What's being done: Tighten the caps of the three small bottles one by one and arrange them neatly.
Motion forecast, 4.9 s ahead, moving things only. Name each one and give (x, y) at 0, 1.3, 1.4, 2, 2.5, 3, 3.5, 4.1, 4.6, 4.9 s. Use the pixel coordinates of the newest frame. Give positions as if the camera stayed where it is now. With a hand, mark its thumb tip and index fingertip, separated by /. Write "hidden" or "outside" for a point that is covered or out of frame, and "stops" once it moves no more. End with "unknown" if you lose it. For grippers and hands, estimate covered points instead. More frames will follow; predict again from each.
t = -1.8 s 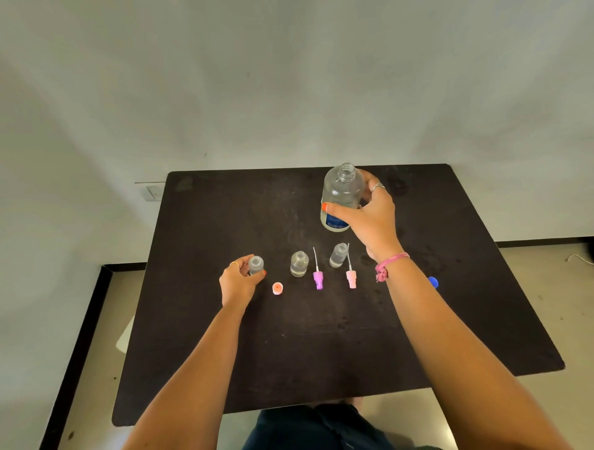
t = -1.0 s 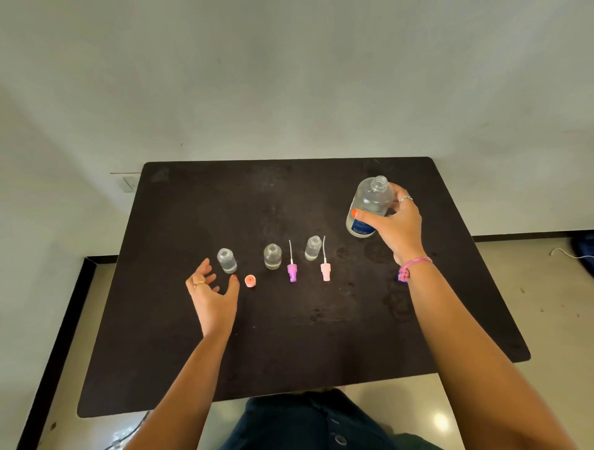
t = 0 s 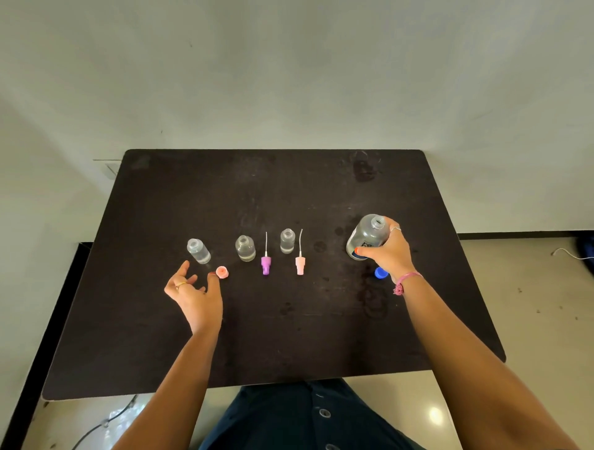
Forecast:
small slim clear bottle: (199, 251) (197, 250) (198, 250) (196, 222) (240, 152) (304, 104) (327, 102) (319, 93) (304, 91) (281, 88)
pink screw cap: (222, 272) (222, 275) (222, 276) (246, 234) (297, 136) (323, 53) (348, 43) (342, 38) (320, 40) (290, 39)
left hand: (212, 274)/(187, 263) (209, 261)/(194, 242) (207, 258)/(197, 243) (209, 231)/(194, 214) (256, 165)/(239, 144) (317, 120)/(293, 96) (343, 115)/(314, 92) (334, 105)/(306, 81) (318, 99)/(289, 78) (295, 94)/(269, 75)
right hand: (356, 251)/(379, 220) (223, 280)/(217, 263) (227, 278)/(217, 266) (246, 242)/(241, 222) (296, 146)/(302, 127) (329, 50)/(318, 21) (316, 43)/(348, 45) (342, 46)/outside (302, 55)/(316, 14) (276, 54)/(289, 18)

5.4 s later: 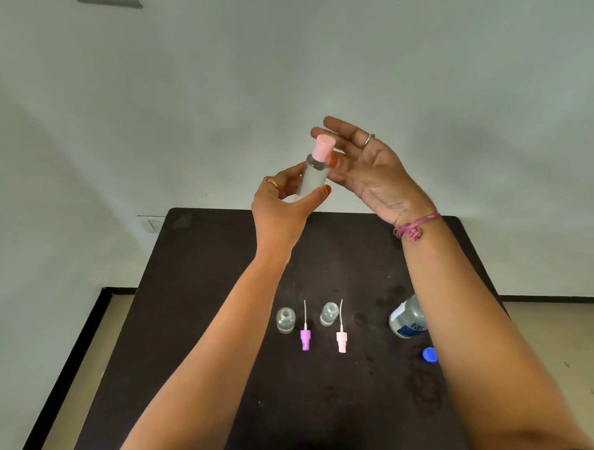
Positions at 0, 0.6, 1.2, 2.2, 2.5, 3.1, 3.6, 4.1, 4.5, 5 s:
small slim clear bottle: (313, 177) (289, 186) (277, 192) (303, 208) (304, 206) (304, 210) (304, 210) (304, 210) (304, 210) hidden
pink screw cap: (323, 148) (296, 160) (283, 175) (305, 200) stops
small round clear bottle: (286, 320) (286, 320) (286, 320) (286, 320) (286, 320) (286, 320) (286, 320) (284, 318) (291, 292) (327, 233)
purple spray cap with tube: (305, 339) (305, 339) (305, 339) (305, 339) (305, 339) (305, 339) (305, 339) (308, 333) (321, 308) (407, 162)
left hand: (326, 183)/(301, 167) (301, 190)/(283, 178) (289, 197)/(275, 187) (258, 230)/(257, 220) (257, 241)/(257, 230) (268, 290)/(263, 269) (284, 337)/(274, 299) (297, 328)/(285, 303) (307, 300)/(292, 276) (347, 242)/(327, 217)
right hand: (321, 161)/(324, 130) (289, 169)/(297, 148) (274, 186)/(285, 170) (299, 214)/(308, 209) (301, 214)/(308, 208) (312, 258)/(304, 247) (317, 341)/(304, 337) (313, 349)/(298, 338) (323, 312)/(316, 305) (409, 167)/(414, 153)

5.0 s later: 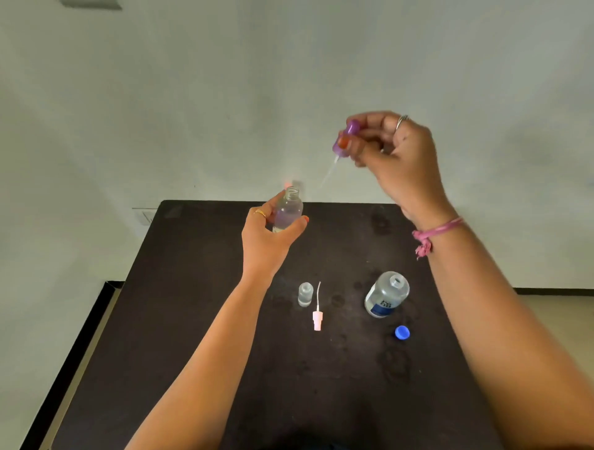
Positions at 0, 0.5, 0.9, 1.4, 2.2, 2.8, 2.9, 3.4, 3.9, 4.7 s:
small round clear bottle: (288, 210) (301, 183) (308, 171) (306, 172) (292, 181) (288, 183) (287, 181) (278, 181) (267, 169) (260, 194)
purple spray cap with tube: (345, 139) (337, 91) (317, 128) (315, 132) (302, 145) (298, 149) (295, 149) (286, 150) (272, 139) (263, 177)
left hand: (305, 217)/(288, 195) (320, 190)/(298, 164) (328, 178)/(303, 153) (326, 177)/(299, 152) (315, 180)/(290, 154) (308, 181)/(287, 158) (304, 179)/(284, 157) (298, 182)/(279, 165) (285, 169)/(265, 156) (263, 203)/(250, 187)
right hand: (342, 141)/(347, 129) (329, 92)/(336, 82) (303, 129)/(315, 118) (310, 156)/(302, 125) (291, 172)/(291, 147) (277, 169)/(293, 149) (273, 175)/(283, 145) (269, 163)/(277, 149) (257, 151)/(257, 147) (253, 193)/(264, 188)

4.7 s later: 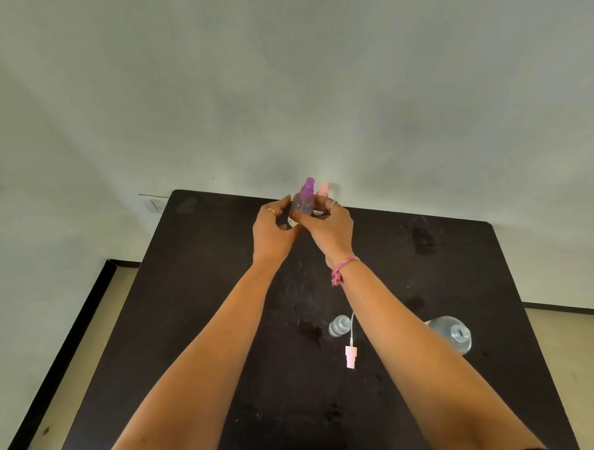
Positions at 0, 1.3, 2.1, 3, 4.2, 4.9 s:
small slim clear bottle: (340, 326) (340, 326) (340, 326) (355, 301) (399, 312) (387, 305)
pink spray cap with tube: (351, 355) (351, 355) (351, 355) (440, 285) (453, 297) (428, 283)
left hand: (302, 219)/(286, 195) (254, 242)/(255, 231) (329, 340)/(328, 302) (365, 310)/(356, 285) (414, 318)/(388, 290) (409, 312)/(376, 273)
right hand: (293, 207)/(305, 199) (293, 206)/(309, 199) (366, 345)/(352, 344) (437, 293)/(436, 275) (437, 315)/(442, 295) (408, 305)/(414, 276)

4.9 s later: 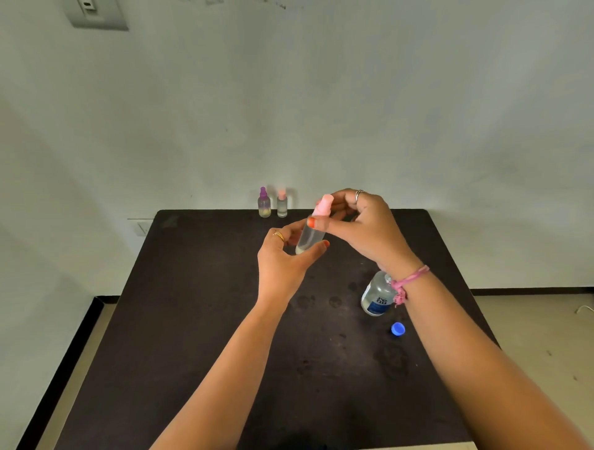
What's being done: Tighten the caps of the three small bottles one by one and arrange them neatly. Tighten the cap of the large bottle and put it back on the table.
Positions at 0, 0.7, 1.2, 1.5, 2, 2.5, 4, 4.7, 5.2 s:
blue bottle cap: (398, 329) (398, 329) (398, 329) (398, 329) (398, 329) (398, 329) (398, 329) (398, 329) (408, 316)
small slim clear bottle: (310, 236) (291, 238) (262, 237) (239, 231) (232, 226) (237, 218) (245, 206) stops
pink spray cap with tube: (323, 206) (302, 208) (274, 213) (247, 208) (234, 199) (240, 206) (243, 193) stops
left hand: (324, 237)/(302, 219) (310, 238)/(289, 221) (274, 236)/(259, 223) (252, 230)/(241, 215) (241, 224)/(230, 217) (237, 230)/(229, 212) (247, 258)/(247, 248) (364, 311)/(356, 280) (396, 306)/(379, 272)
right hand: (310, 218)/(317, 206) (290, 221)/(295, 207) (251, 215)/(263, 214) (238, 218)/(240, 206) (225, 204)/(236, 202) (232, 221)/(242, 214) (274, 269)/(279, 258) (400, 333)/(406, 324) (406, 324)/(405, 312)

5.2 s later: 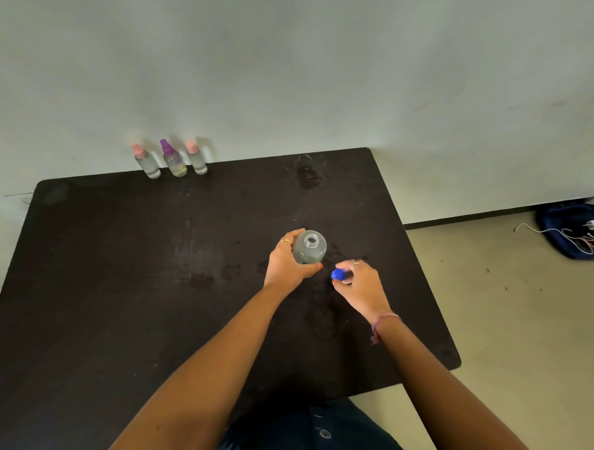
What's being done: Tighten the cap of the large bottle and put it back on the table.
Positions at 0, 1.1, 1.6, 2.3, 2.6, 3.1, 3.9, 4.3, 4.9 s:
large clear bottle with blue label: (309, 249) (347, 198) (356, 202) (363, 205) (355, 210) (350, 205) (333, 185) (314, 168) (307, 164)
blue bottle cap: (339, 275) (375, 132) (398, 130) (408, 140) (401, 140) (388, 144) (359, 130) (334, 118) (313, 130)
left hand: (321, 268)/(304, 232) (373, 210)/(343, 152) (389, 208)/(352, 152) (400, 211)/(350, 153) (392, 217)/(342, 154) (386, 210)/(337, 150) (363, 189)/(323, 139) (347, 168)/(305, 135) (317, 179)/(293, 139)
right hand: (336, 283)/(336, 270) (374, 152)/(369, 110) (373, 137)/(403, 118) (361, 139)/(410, 120) (376, 143)/(380, 125) (371, 153)/(364, 114) (335, 141)/(342, 120) (307, 121)/(329, 115) (298, 169)/(311, 140)

